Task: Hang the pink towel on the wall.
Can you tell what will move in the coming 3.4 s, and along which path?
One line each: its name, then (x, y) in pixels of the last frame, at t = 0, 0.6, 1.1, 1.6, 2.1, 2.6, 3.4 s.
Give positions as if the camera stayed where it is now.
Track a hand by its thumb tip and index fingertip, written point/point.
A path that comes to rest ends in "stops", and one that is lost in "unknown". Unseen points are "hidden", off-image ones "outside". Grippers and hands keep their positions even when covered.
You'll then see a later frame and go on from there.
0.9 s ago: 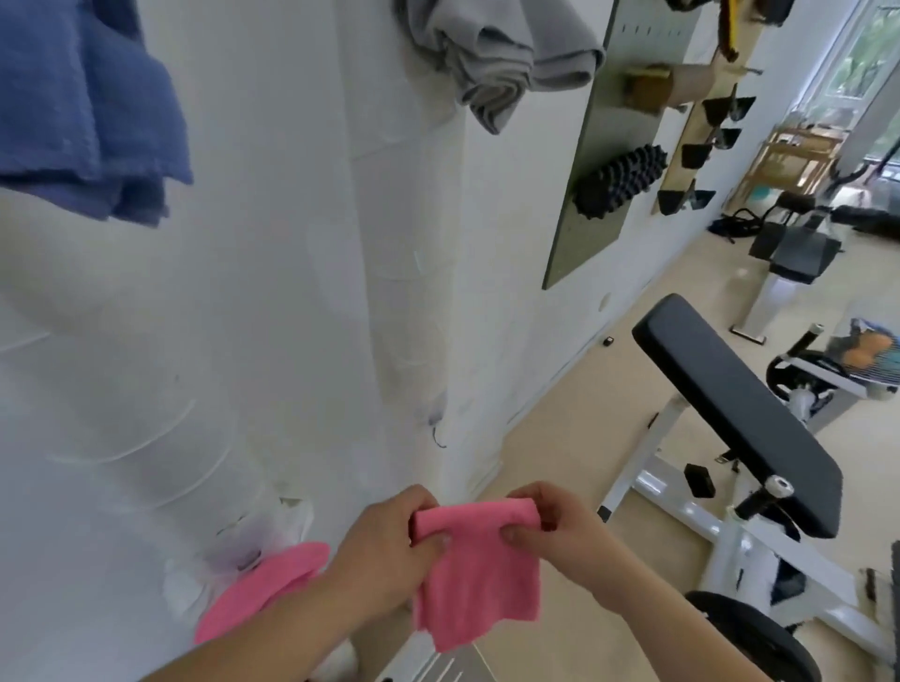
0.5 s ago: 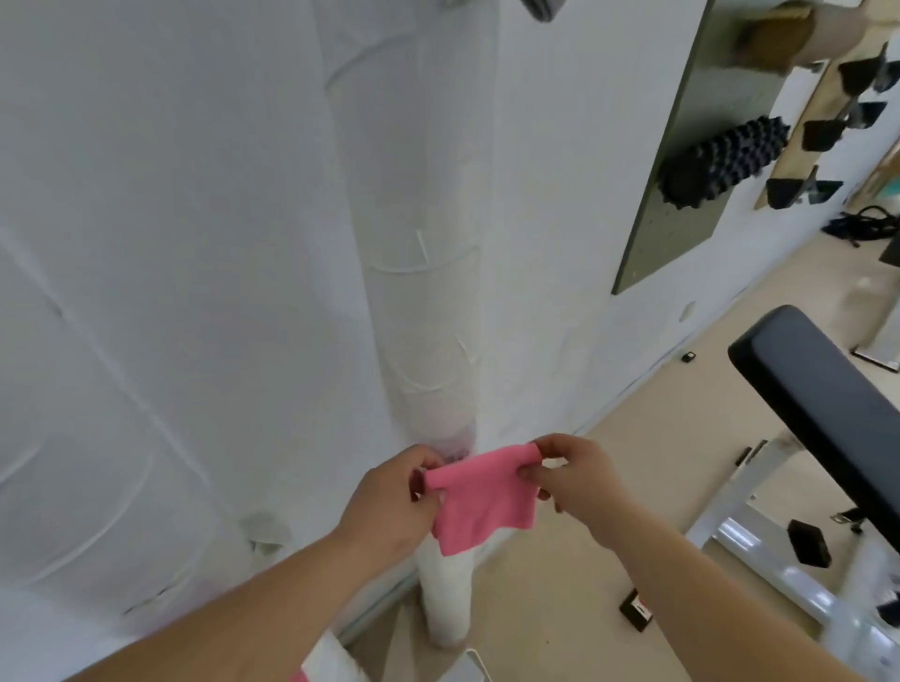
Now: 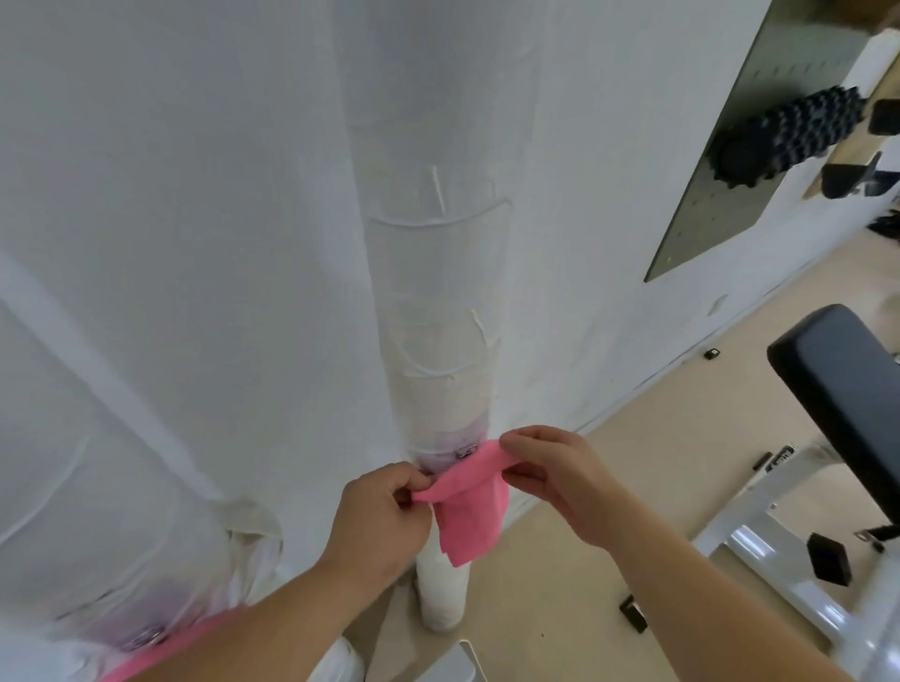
small pink towel: (470, 502) (476, 530) (477, 533) (474, 522) (471, 514) (466, 518) (467, 521)
left hand: (418, 505)/(444, 502) (446, 487)/(432, 504) (471, 514)/(473, 484) (462, 511)/(469, 485) (458, 507)/(467, 484) (463, 548)/(464, 473) (429, 517)/(447, 483)
right hand: (503, 454)/(498, 449) (487, 462)/(497, 468) (479, 508)/(475, 470) (483, 524)/(477, 468) (477, 517)/(474, 478) (480, 521)/(477, 475) (496, 505)/(479, 457)

